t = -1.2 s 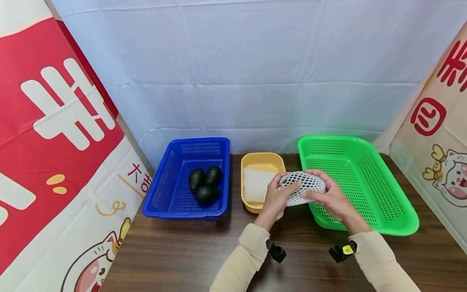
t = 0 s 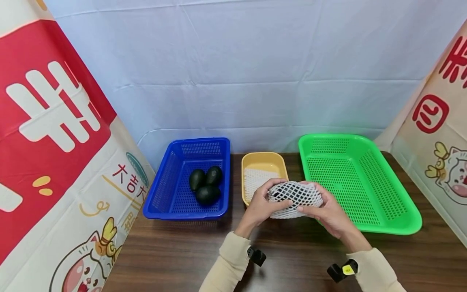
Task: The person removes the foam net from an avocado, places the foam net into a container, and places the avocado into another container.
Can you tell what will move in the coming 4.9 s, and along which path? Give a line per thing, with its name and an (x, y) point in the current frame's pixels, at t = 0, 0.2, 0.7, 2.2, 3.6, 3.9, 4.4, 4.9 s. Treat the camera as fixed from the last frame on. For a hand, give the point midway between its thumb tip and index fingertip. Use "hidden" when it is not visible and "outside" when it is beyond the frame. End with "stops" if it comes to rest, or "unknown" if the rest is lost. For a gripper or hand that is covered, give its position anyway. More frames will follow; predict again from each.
dark green avocado: (291, 197) (288, 200) (281, 208) (267, 239) stops
white foam net sleeve: (294, 199) (292, 201) (285, 210) (270, 241) stops
left hand: (295, 191) (293, 194) (284, 203) (271, 235) (250, 241) (257, 241) (262, 240) (261, 238)
right hand: (303, 197) (300, 200) (293, 208) (279, 238) (289, 238) stops

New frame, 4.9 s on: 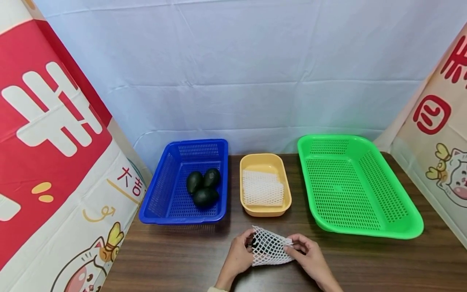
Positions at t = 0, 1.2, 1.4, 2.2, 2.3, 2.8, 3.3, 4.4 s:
dark green avocado: (264, 244) (260, 241) (259, 238) (233, 217) (228, 213) (203, 196) (188, 191) (180, 203)
white foam net sleeve: (271, 247) (277, 244) (278, 240) (278, 208) (277, 202) (272, 188) (266, 178) (261, 171)
left hand: (260, 243) (262, 241) (261, 238) (237, 217) (231, 213) (207, 195) (196, 191) (187, 205)
right hand: (290, 244) (295, 240) (296, 237) (295, 203) (295, 198) (289, 183) (282, 173) (273, 166)

